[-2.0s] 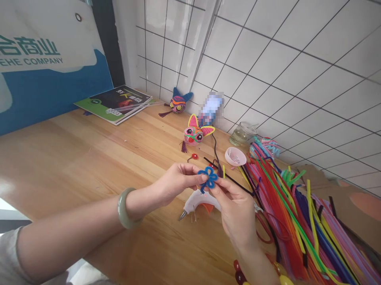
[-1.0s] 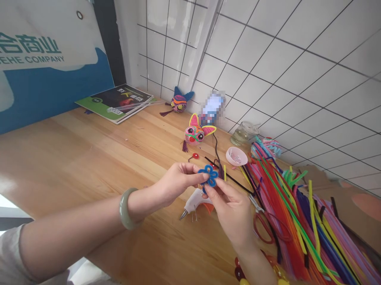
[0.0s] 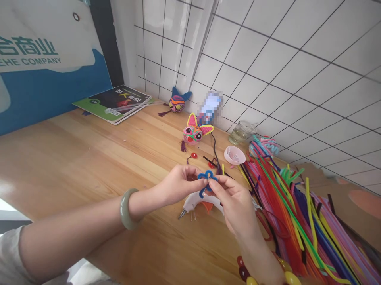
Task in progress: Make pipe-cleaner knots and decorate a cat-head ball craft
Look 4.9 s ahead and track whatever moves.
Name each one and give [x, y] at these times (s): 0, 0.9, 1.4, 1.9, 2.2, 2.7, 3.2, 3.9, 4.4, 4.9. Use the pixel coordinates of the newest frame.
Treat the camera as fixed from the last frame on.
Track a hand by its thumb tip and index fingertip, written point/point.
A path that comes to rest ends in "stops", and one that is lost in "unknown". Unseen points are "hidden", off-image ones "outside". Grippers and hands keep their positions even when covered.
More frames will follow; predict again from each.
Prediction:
blue pipe-cleaner knot: [207, 179] [206, 179] [198, 165] [199, 168] [205, 173] [230, 174] [269, 165] [257, 166] [247, 164] [239, 164]
left hand: [214, 183]/[208, 186] [208, 179]/[204, 183] [200, 165]/[197, 171] [201, 168]/[199, 172] [210, 176]/[203, 179] [239, 179]/[228, 180] [276, 169]/[262, 172] [265, 164]/[249, 171] [254, 167]/[243, 169] [246, 164]/[235, 168]
right hand: [210, 180]/[207, 179] [214, 176]/[210, 175] [216, 183]/[217, 179] [214, 183]/[214, 185] [213, 178]/[209, 172] [235, 173]/[223, 173] [280, 166]/[266, 163] [264, 165]/[252, 164] [254, 165]/[244, 166] [251, 164]/[239, 166]

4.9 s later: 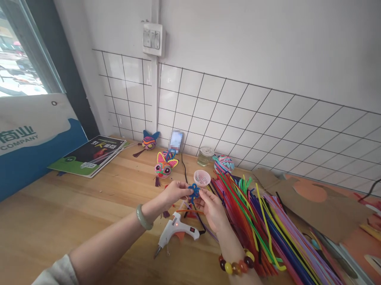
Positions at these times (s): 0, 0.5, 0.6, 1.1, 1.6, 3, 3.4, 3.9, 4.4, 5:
blue pipe-cleaner knot: [194, 192] [186, 189] [187, 189] [189, 196] [189, 197] [188, 196] [187, 196] [188, 196] [194, 191] [188, 189]
left hand: [197, 191]/[194, 195] [188, 188]/[186, 192] [188, 190]/[186, 193] [191, 197]/[190, 201] [188, 199]/[187, 203] [191, 197]/[189, 201] [189, 197]/[188, 200] [190, 196]/[190, 201] [197, 200]/[200, 199] [189, 186]/[188, 194]
right hand: [200, 191]/[197, 192] [197, 195]/[197, 192] [193, 195]/[195, 191] [191, 197]/[190, 198] [191, 198]/[188, 200] [189, 197]/[187, 196] [190, 197]/[188, 198] [189, 196]/[188, 197] [198, 200]/[196, 194] [194, 199]/[193, 194]

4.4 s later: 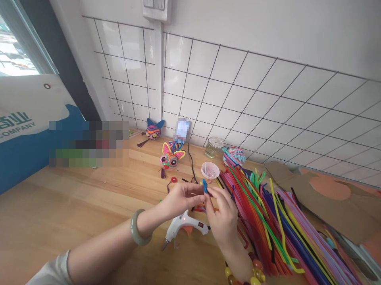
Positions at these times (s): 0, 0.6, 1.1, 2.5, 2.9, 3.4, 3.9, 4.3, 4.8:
blue pipe-cleaner knot: [205, 187] [198, 185] [198, 188] [198, 189] [198, 189] [200, 191] [198, 192] [198, 191] [195, 187]
left hand: [209, 199]/[212, 196] [199, 182]/[197, 189] [202, 188]/[198, 195] [202, 187]/[198, 195] [199, 184]/[194, 192] [205, 188]/[200, 196] [202, 191]/[198, 196] [199, 189]/[197, 194] [197, 185]/[196, 190]
right hand: [208, 196]/[206, 190] [204, 195]/[203, 190] [205, 197]/[199, 191] [205, 200]/[197, 192] [204, 194]/[203, 193] [202, 193]/[200, 198] [200, 195]/[198, 202] [204, 192]/[200, 194] [202, 193]/[200, 196]

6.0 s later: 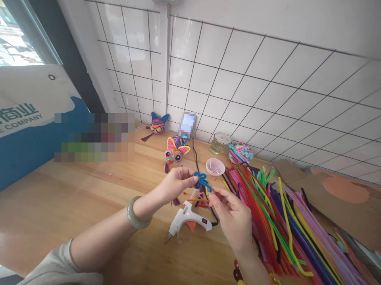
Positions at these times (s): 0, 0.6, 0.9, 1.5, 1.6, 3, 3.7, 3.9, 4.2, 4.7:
blue pipe-cleaner knot: [202, 180] [204, 185] [203, 184] [203, 184] [204, 185] [207, 201] stops
left hand: [203, 179]/[199, 182] [208, 184]/[204, 188] [206, 182]/[201, 187] [206, 182]/[202, 186] [206, 183]/[203, 187] [211, 199]/[204, 204] [210, 195]/[203, 200] [211, 196]/[204, 200] [211, 196]/[204, 202] [210, 198]/[205, 203]
right hand: [210, 194]/[210, 191] [207, 204]/[203, 195] [209, 204]/[203, 194] [212, 198]/[207, 198] [211, 200]/[206, 199] [219, 219]/[212, 213] [211, 211]/[215, 200] [213, 211]/[216, 203] [210, 210]/[214, 206] [212, 211]/[216, 211]

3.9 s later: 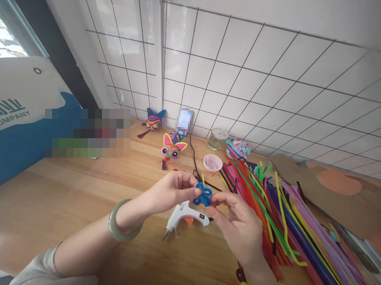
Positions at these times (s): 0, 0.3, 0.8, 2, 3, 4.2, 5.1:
blue pipe-cleaner knot: [203, 195] [203, 196] [203, 197] [205, 191] [205, 194] [206, 194] [207, 205]
left hand: [207, 192]/[200, 196] [206, 193]/[200, 198] [206, 195]/[201, 199] [203, 190]/[199, 196] [202, 192]/[200, 199] [207, 191]/[200, 195] [208, 198]/[202, 204]
right hand: [210, 207]/[212, 199] [206, 206]/[210, 202] [208, 207]/[212, 207] [216, 211]/[205, 201] [214, 205]/[210, 205] [212, 205]/[206, 189] [214, 208]/[204, 201]

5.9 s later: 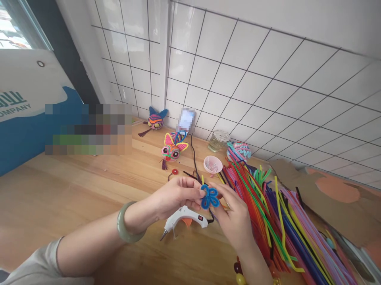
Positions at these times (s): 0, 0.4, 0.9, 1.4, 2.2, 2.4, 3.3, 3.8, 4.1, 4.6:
blue pipe-cleaner knot: [209, 197] [210, 202] [209, 206] [208, 200] [204, 193] [203, 191] [205, 190] [206, 194] [207, 195] [204, 186]
left hand: [209, 193]/[204, 197] [213, 198]/[208, 202] [214, 203]/[207, 206] [212, 195]/[208, 201] [211, 188]/[202, 193] [210, 188]/[202, 193] [203, 188]/[201, 193] [212, 189]/[203, 195] [213, 193]/[203, 196] [209, 184]/[201, 185]
right hand: [213, 195]/[208, 186] [209, 196]/[206, 187] [212, 197]/[208, 189] [214, 198]/[208, 195] [216, 199]/[214, 189] [210, 200]/[208, 190] [205, 208]/[196, 201] [220, 191]/[217, 190] [218, 190]/[216, 188] [208, 203]/[200, 202]

